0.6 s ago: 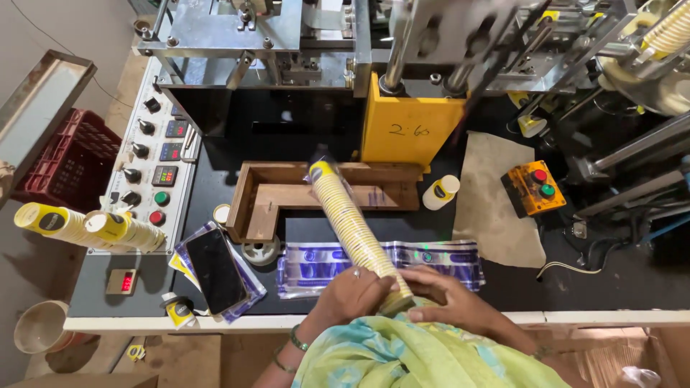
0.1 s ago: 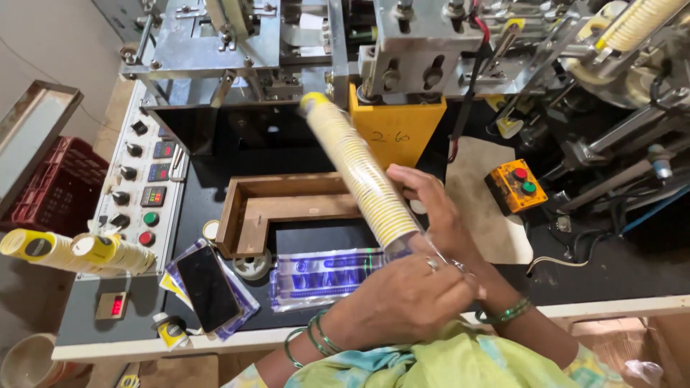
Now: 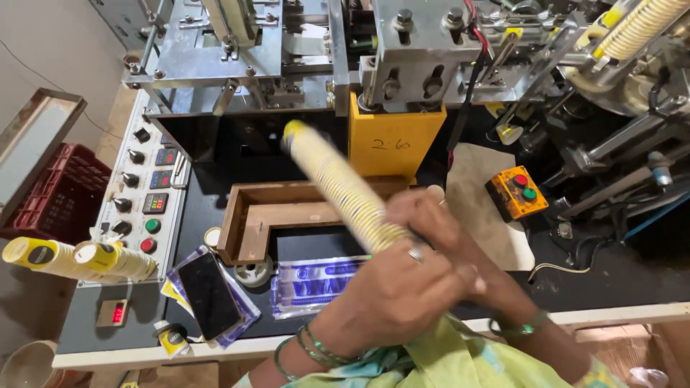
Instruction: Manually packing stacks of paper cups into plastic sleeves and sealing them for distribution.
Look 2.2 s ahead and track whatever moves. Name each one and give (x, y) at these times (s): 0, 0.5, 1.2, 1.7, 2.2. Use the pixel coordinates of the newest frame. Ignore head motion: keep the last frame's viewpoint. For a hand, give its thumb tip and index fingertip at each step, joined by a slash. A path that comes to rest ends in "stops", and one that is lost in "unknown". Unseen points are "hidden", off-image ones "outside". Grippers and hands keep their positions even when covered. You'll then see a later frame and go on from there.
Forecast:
stack of paper cups in plastic sleeve: (347, 192) (386, 218) (479, 280) (455, 153) (374, 197)
left hand: (455, 296)/(466, 278) (408, 251)/(390, 177) (409, 226)/(416, 214) (358, 242)/(357, 235) (370, 230)/(368, 212)
right hand: (409, 245)/(399, 207) (419, 219)/(421, 224) (438, 192)/(434, 182) (381, 263)/(381, 253) (382, 240)/(382, 226)

